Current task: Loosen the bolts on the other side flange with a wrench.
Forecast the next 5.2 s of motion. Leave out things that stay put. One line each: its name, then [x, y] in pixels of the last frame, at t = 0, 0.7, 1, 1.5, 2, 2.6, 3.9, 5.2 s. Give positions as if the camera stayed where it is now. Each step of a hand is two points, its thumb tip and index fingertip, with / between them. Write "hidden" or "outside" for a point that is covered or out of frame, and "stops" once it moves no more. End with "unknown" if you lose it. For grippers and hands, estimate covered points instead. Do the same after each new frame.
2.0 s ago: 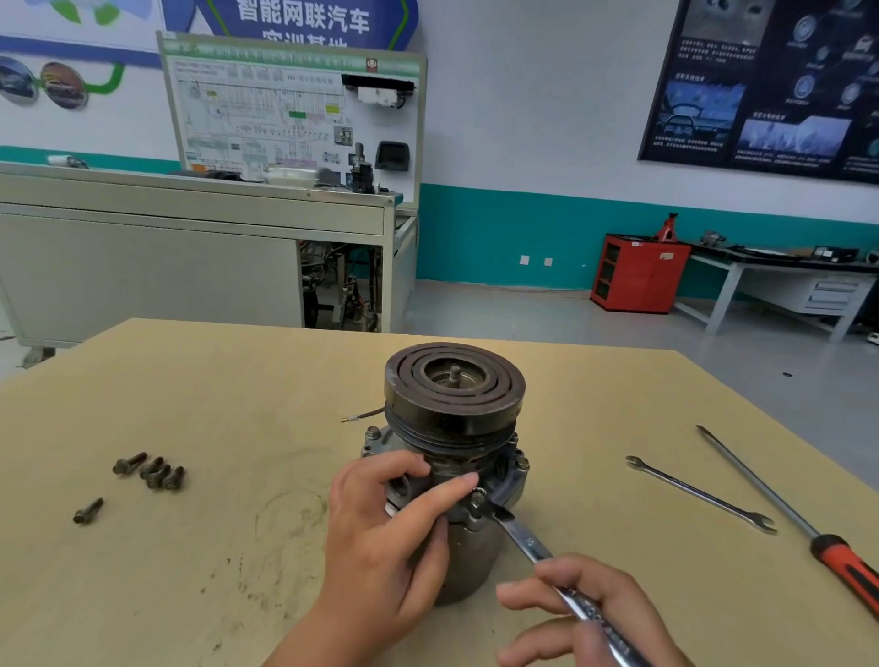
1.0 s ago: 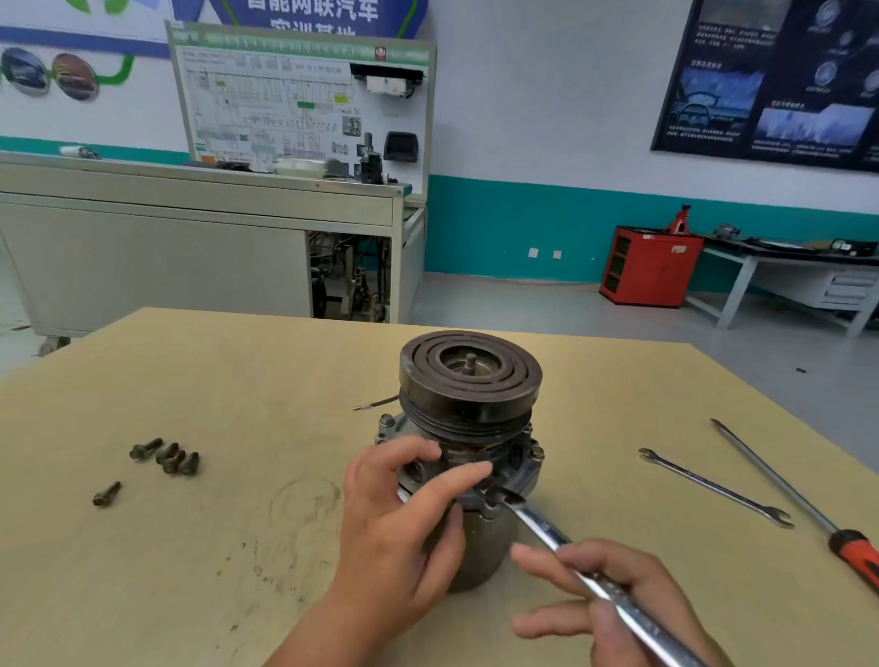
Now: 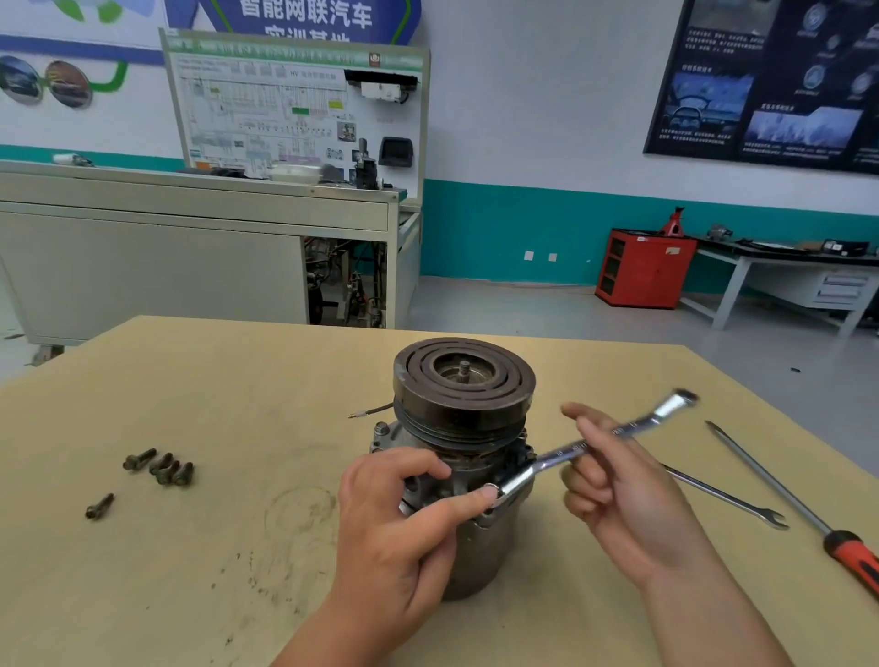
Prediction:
long chrome offset ring wrench: [593, 443] [613, 587] [663, 551] [683, 489] [659, 540] [647, 583] [599, 589] [626, 566]
left hand: [447, 500]/[495, 480] [450, 503]/[474, 454] [451, 502]/[484, 472] [453, 505]/[460, 438] [447, 501]/[489, 472] [453, 502]/[471, 458] [452, 508]/[475, 492] [454, 508]/[476, 492]
right hand: [590, 439]/[556, 421] outside/[576, 652] [671, 543]/[584, 544] [695, 458]/[670, 491] [617, 487]/[610, 532] outside/[592, 570] outside/[602, 646] [666, 532]/[585, 556]

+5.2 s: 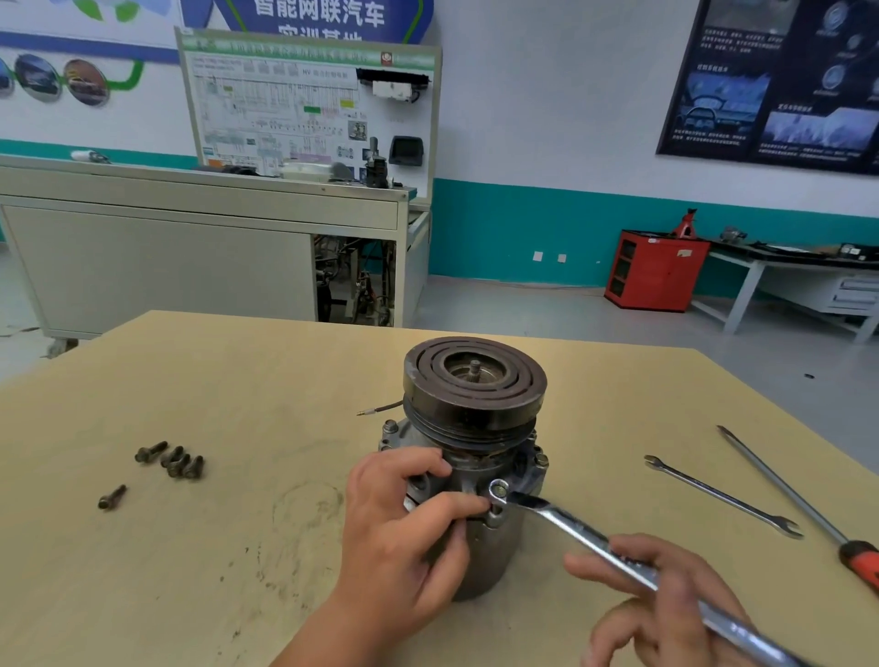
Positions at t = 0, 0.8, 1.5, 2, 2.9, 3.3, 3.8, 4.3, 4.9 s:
long chrome offset ring wrench: [639, 572] [689, 543] [656, 479] [684, 529] [579, 425] [663, 562] [664, 577] [584, 430] [631, 579]
right hand: [682, 538]/[596, 560] [748, 570]/[654, 536] [635, 452]/[608, 484] [701, 500]/[669, 523] [577, 411]/[575, 428] [723, 583]/[657, 560] [634, 538]/[609, 546] [580, 416]/[582, 438] outside/[640, 602]

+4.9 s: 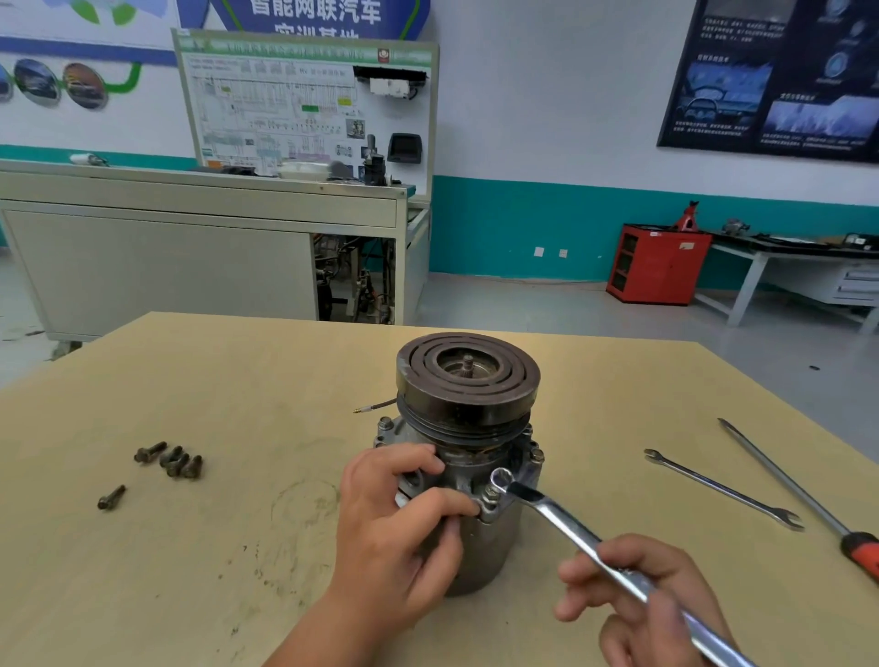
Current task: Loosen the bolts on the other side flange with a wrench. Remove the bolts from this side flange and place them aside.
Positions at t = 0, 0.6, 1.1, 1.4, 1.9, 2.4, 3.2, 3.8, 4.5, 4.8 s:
long chrome offset ring wrench: [618, 571] [666, 503] [656, 476] [634, 574] [613, 589] [606, 441] [622, 520] [587, 485] stops
short hex flange bolt: [490, 495] [490, 490] [490, 493] [490, 493] [491, 490] [495, 489] [485, 487] [492, 489] [162, 508] [153, 504]
left hand: [454, 504]/[473, 499] [454, 503]/[474, 498] [452, 505]/[472, 498] [454, 505]/[474, 498] [454, 505]/[474, 498] [454, 503]/[474, 499] [640, 630]/[660, 593] [502, 496]/[509, 485] [165, 567]/[126, 506] [136, 587]/[105, 504]
right hand: outside/[628, 593] [645, 462]/[604, 498] [681, 460]/[635, 470] [698, 633]/[609, 568] [585, 594]/[559, 554] [598, 427]/[598, 452] [622, 505]/[586, 473] [492, 506]/[488, 511] [155, 498]/[147, 493] [157, 484]/[143, 481]

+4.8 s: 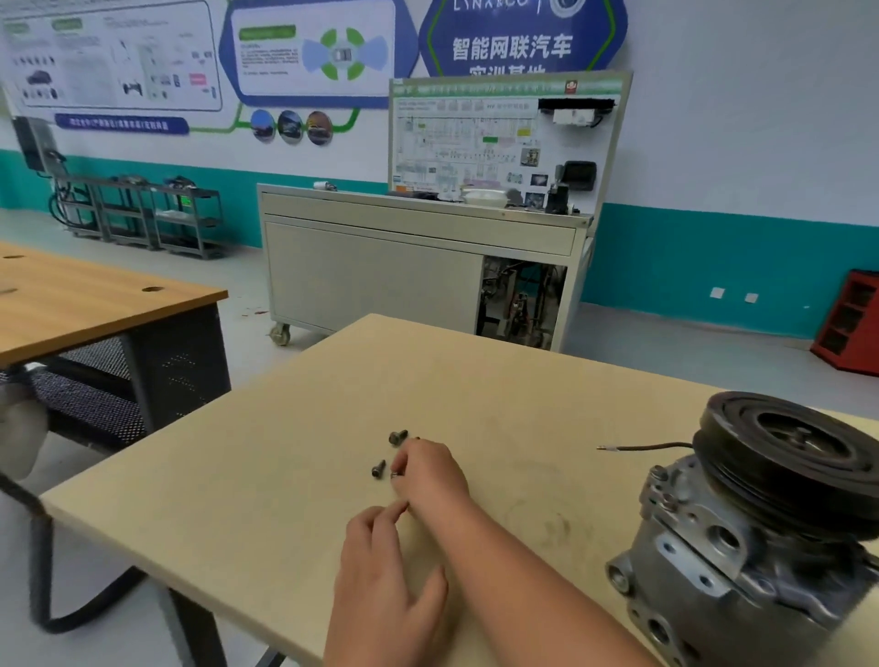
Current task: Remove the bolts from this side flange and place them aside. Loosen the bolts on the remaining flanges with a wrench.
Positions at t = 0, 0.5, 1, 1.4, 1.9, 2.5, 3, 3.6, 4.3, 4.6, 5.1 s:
long chrome offset ring wrench: [874, 567] [874, 567] [874, 567] outside outside outside outside outside hidden outside outside
metal compressor with pulley: [762, 539] [762, 539] [768, 546] [756, 543] [741, 532] [793, 544] [786, 536] stops
short hex flange bolt: outside outside outside outside outside outside outside [878, 602] [847, 592] [878, 593] [815, 583]
left hand: [440, 562]/[402, 479] [597, 643]/[618, 649] [809, 558]/[702, 461] [759, 534]/[723, 488] [708, 505]/[697, 469] [851, 615]/[871, 593] [830, 624]/[831, 556] [806, 620]/[851, 568] [798, 597]/[806, 558] [814, 609]/[838, 549] [812, 608]/[855, 572]
right hand: [408, 468]/[395, 461] outside outside/[878, 541] outside outside outside outside outside outside outside outside

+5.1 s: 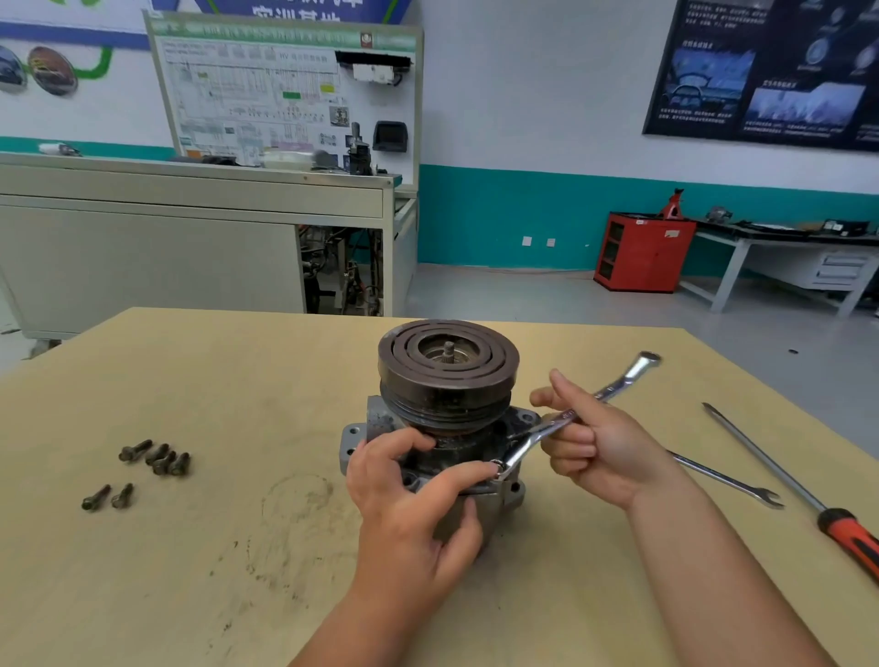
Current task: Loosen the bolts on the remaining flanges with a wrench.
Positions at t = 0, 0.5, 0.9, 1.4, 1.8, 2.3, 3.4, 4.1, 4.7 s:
long chrome offset ring wrench: [574, 413] [598, 551] [662, 469] [683, 506] [575, 569] [637, 434] [640, 448] [658, 479] [631, 533]
left hand: [471, 496]/[491, 456] [472, 501]/[471, 454] [470, 495]/[481, 442] [462, 501]/[472, 446] [462, 496]/[478, 439] [456, 497]/[478, 435] [460, 503]/[480, 435] [459, 502]/[484, 447] [460, 506]/[470, 466]
right hand: [562, 380]/[544, 412] [576, 600]/[542, 536] [583, 436]/[564, 470] [696, 502]/[605, 452] [569, 609]/[531, 503] [645, 392]/[635, 434] [643, 416]/[623, 446] [619, 448]/[583, 468] [672, 496]/[618, 512]

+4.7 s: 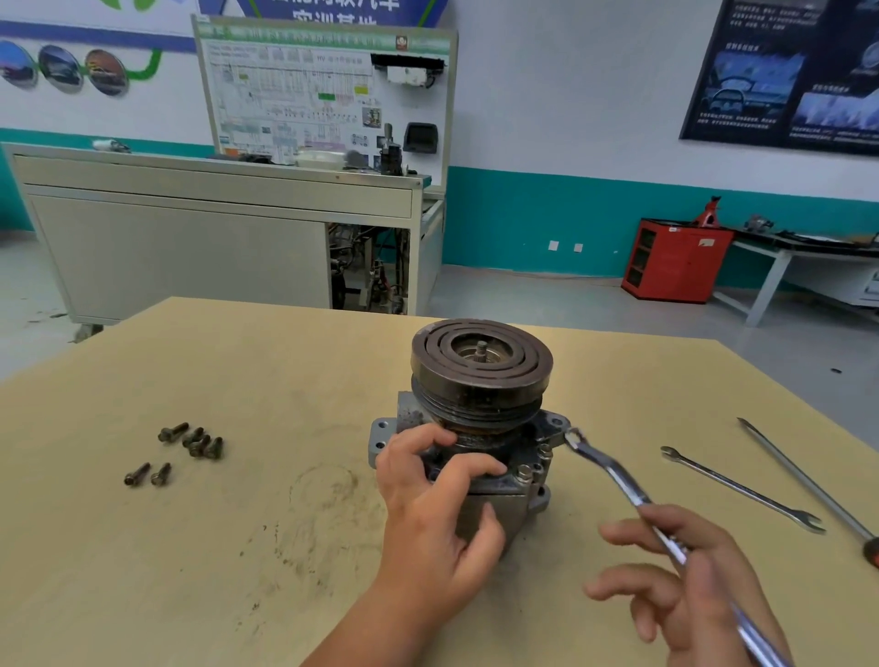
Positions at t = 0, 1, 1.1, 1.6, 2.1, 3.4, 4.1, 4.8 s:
long chrome offset ring wrench: [669, 543] [699, 526] [669, 549] [656, 559] [629, 447] [657, 443] [655, 441] [658, 543]
left hand: [487, 505]/[499, 466] [487, 503]/[501, 445] [489, 504]/[502, 446] [490, 505]/[509, 444] [487, 502]/[508, 449] [427, 384]/[444, 395] [431, 392]/[445, 403] [400, 416]/[413, 388]
right hand: [714, 508]/[656, 521] [684, 510]/[628, 486] [678, 513]/[604, 499] [620, 540]/[571, 523] [623, 439]/[607, 438] [643, 427]/[621, 429] [629, 427]/[607, 448] [679, 524]/[608, 512]

